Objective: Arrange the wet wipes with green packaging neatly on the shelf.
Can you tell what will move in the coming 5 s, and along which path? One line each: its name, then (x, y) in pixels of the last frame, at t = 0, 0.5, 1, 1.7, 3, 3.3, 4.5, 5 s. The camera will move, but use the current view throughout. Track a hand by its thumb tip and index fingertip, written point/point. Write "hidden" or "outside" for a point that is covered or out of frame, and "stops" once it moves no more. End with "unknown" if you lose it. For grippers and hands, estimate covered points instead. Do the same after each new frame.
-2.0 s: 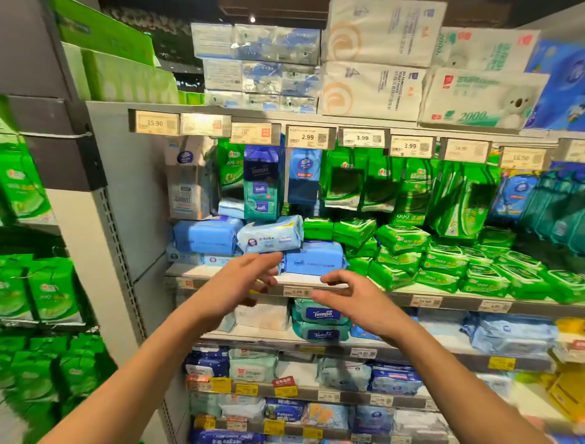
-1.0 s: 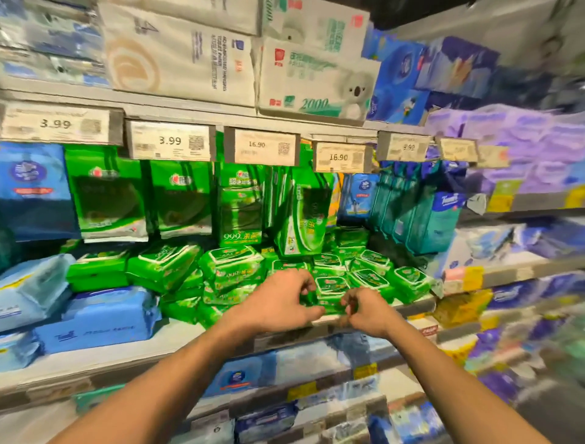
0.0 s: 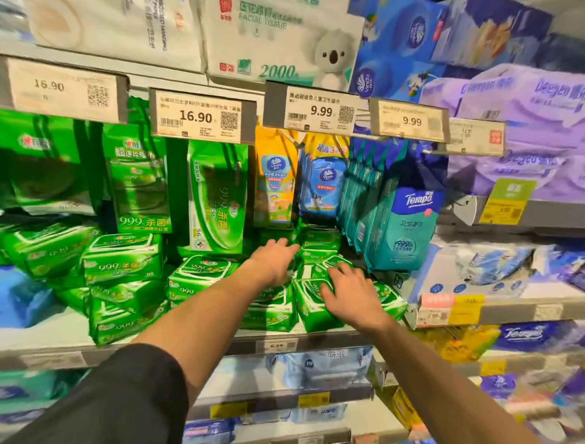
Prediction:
green wet wipes pack: (271, 309) (271, 309) (271, 309) (271, 309) (269, 313) (269, 314) (280, 298) (285, 275)
green wet wipes pack: (274, 273) (275, 274) (277, 271) (279, 263) (279, 263) (279, 263) (282, 270) (293, 258)
green wet wipes pack: (316, 305) (319, 304) (317, 304) (319, 306) (319, 306) (319, 306) (326, 294) (334, 298)
green wet wipes pack: (329, 269) (329, 269) (329, 269) (320, 261) (316, 261) (318, 261) (328, 272) (328, 272)
left hand: (287, 275)/(295, 246) (289, 275)/(296, 264) (291, 278)/(292, 259) (290, 289)/(284, 272) (294, 291)/(278, 284) (293, 290)/(276, 284) (275, 306)/(280, 262) (292, 274)/(289, 237)
right hand: (322, 284)/(330, 271) (327, 285)/(339, 268) (322, 292)/(331, 287) (314, 273)/(330, 252) (307, 276)/(309, 254) (304, 273)/(319, 252) (319, 301)/(334, 273) (328, 310)/(345, 281)

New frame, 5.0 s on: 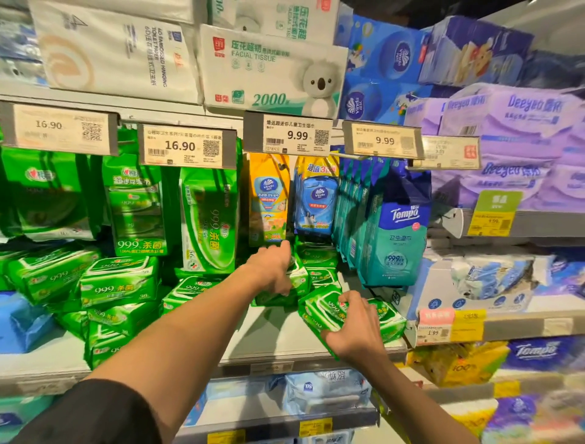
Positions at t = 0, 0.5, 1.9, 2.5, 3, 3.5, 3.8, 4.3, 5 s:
green wet wipes pack: (288, 276) (284, 273) (277, 269) (278, 267) (273, 264) (273, 270) stops
green wet wipes pack: (329, 316) (321, 325) (316, 278) (317, 269) stops
green wet wipes pack: (385, 320) (385, 320) (385, 320) (385, 320) (385, 320) (365, 319) (367, 313) (375, 310) (370, 309)
green wet wipes pack: (186, 328) (186, 328) (186, 328) (186, 328) (186, 328) (186, 328) (186, 328) (186, 328) (194, 342)
left hand: (287, 292)/(283, 255) (281, 275)/(288, 247) (267, 290)/(279, 265) (270, 298)/(279, 269) (277, 308)/(283, 274) (281, 324)/(289, 293) (277, 327)/(285, 295) (271, 336)/(279, 308) (168, 380)/(174, 365)
right hand: (324, 328)/(340, 298) (331, 348)/(326, 314) (334, 293)/(317, 257) (317, 287)/(308, 252) (314, 320)/(298, 278) (362, 336)/(348, 297) (361, 326)/(347, 290) (342, 330)/(333, 285) (180, 330)/(194, 274)

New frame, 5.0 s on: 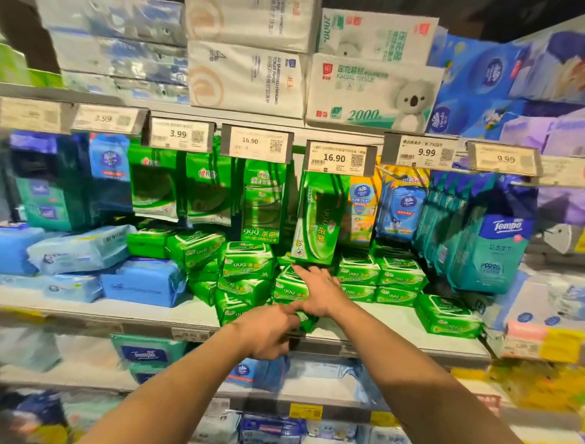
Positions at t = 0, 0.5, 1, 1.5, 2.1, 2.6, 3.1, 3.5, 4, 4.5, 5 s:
green wet wipes pack: (297, 286) (371, 312) (383, 317) (399, 308) (402, 307) (406, 312) stops
green wet wipes pack: (297, 318) (304, 310) (307, 305) (347, 309) (359, 304) stops
green wet wipes pack: (248, 260) (248, 260) (248, 260) (248, 260) (248, 260) (248, 260) (242, 258) (246, 265) (260, 277) (325, 304) (440, 313)
green wet wipes pack: (196, 249) (196, 249) (196, 249) (196, 249) (196, 249) (196, 249) (196, 249) (195, 249) (207, 249) (210, 254) (306, 289)
left hand: (287, 342)/(288, 331) (301, 323)/(309, 305) (310, 317)/(315, 292) (353, 320)/(351, 294) (370, 315)/(367, 293) (337, 312)/(335, 293) (238, 320)/(237, 307) (191, 269)/(170, 243) (216, 252)/(199, 237) (225, 268)/(205, 244) (337, 308)/(304, 271)
right hand: (287, 306)/(295, 262) (367, 330)/(361, 285) (393, 328)/(377, 293) (419, 322)/(397, 288) (419, 321)/(398, 286) (363, 299)/(372, 289) (218, 273)/(234, 230) (238, 283)/(230, 242) (245, 305)/(254, 247) (321, 330)/(315, 282) (445, 339)/(432, 295)

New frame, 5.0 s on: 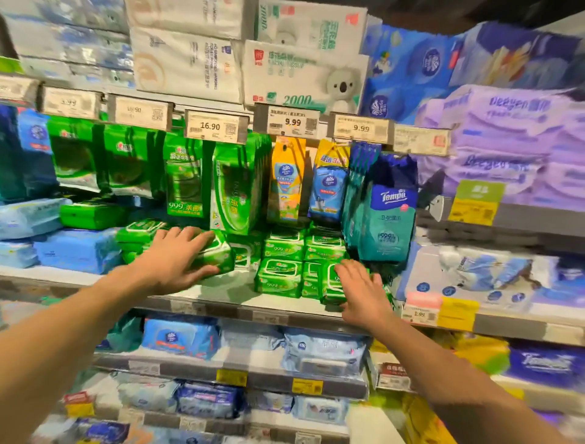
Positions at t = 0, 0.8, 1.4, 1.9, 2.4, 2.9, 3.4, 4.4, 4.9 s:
green wet wipes pack: (343, 282) (364, 276) (363, 274) (370, 278) stops
green wet wipes pack: (208, 254) (297, 271) (301, 265) (327, 263) stops
green wet wipes pack: (171, 253) (171, 253) (171, 253) (171, 253) (171, 253) (171, 253) (169, 251) (278, 256) (280, 257)
left hand: (220, 266)/(209, 238) (310, 286)/(306, 255) (313, 279)/(309, 248) (336, 278)/(337, 247) (334, 275)/(336, 244) (260, 284)/(266, 257) (103, 264)/(113, 241) (189, 286)/(195, 260) (186, 289)/(199, 264)
right hand: (343, 305)/(335, 265) (370, 300)/(363, 265) (363, 290)/(361, 271) (370, 314)/(371, 283) (364, 331)/(373, 299) (287, 294)/(301, 274) (145, 266)/(173, 230) (274, 275)/(269, 235) (280, 272)/(274, 236)

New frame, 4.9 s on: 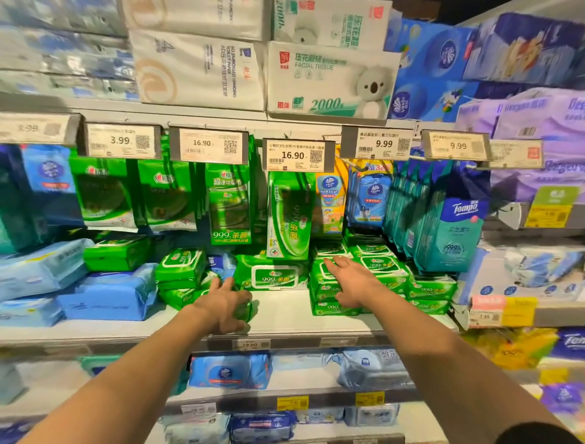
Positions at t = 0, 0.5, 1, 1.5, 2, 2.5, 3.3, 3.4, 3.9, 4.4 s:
green wet wipes pack: (229, 308) (232, 307) (221, 308) (211, 306) (263, 288) (260, 293) (222, 284) stops
green wet wipes pack: (181, 267) (181, 267) (180, 268) (181, 269) (188, 266) (192, 264) (189, 264) (190, 264) (184, 273) (197, 276)
left hand: (249, 326)/(252, 294) (236, 328)/(239, 282) (163, 315)/(171, 281) (170, 304)/(169, 277) (202, 269)/(177, 248) (204, 275)/(183, 250) (207, 272)/(170, 252) (202, 274)/(167, 248) (176, 297)/(169, 246) (174, 298)/(176, 243)
right hand: (340, 292)/(326, 254) (337, 295)/(327, 252) (272, 318)/(283, 278) (217, 323)/(211, 280) (273, 302)/(267, 275) (283, 310)/(278, 276) (210, 301)/(199, 256) (211, 302)/(199, 256) (185, 293)/(175, 238) (200, 305)/(192, 245)

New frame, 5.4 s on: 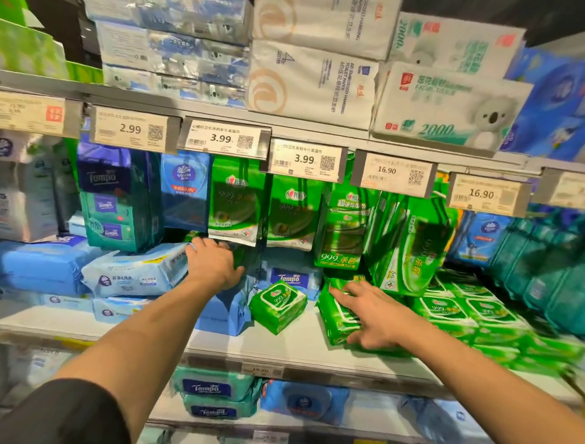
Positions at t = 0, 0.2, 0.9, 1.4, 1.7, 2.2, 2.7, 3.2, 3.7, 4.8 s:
green wet wipes pack: (346, 313) (370, 321) (395, 314) stops
green wet wipes pack: (278, 306) (278, 306) (278, 306) (277, 310) (279, 310) (337, 323) (333, 333) (333, 333) hidden hidden
green wet wipes pack: (224, 259) (227, 255) (250, 266) (237, 265) (236, 264) (241, 270) (246, 272) (232, 268) (222, 271) (236, 277)
left hand: (244, 266)/(217, 246) (245, 266)/(223, 258) (263, 275)/(240, 262) (245, 279)/(225, 253) (243, 282)/(221, 253) (250, 276)/(233, 253) (246, 289)/(233, 256) (219, 287)/(213, 249) (176, 265)/(184, 247) (177, 271)/(178, 252)
right hand: (344, 337)/(328, 282) (369, 339)/(354, 288) (358, 344)/(343, 294) (292, 315)/(271, 280) (286, 328)/(271, 290) (331, 347)/(333, 307) (296, 333)/(296, 273) (226, 247)/(263, 261) (198, 262)/(220, 267) (219, 290)/(223, 249)

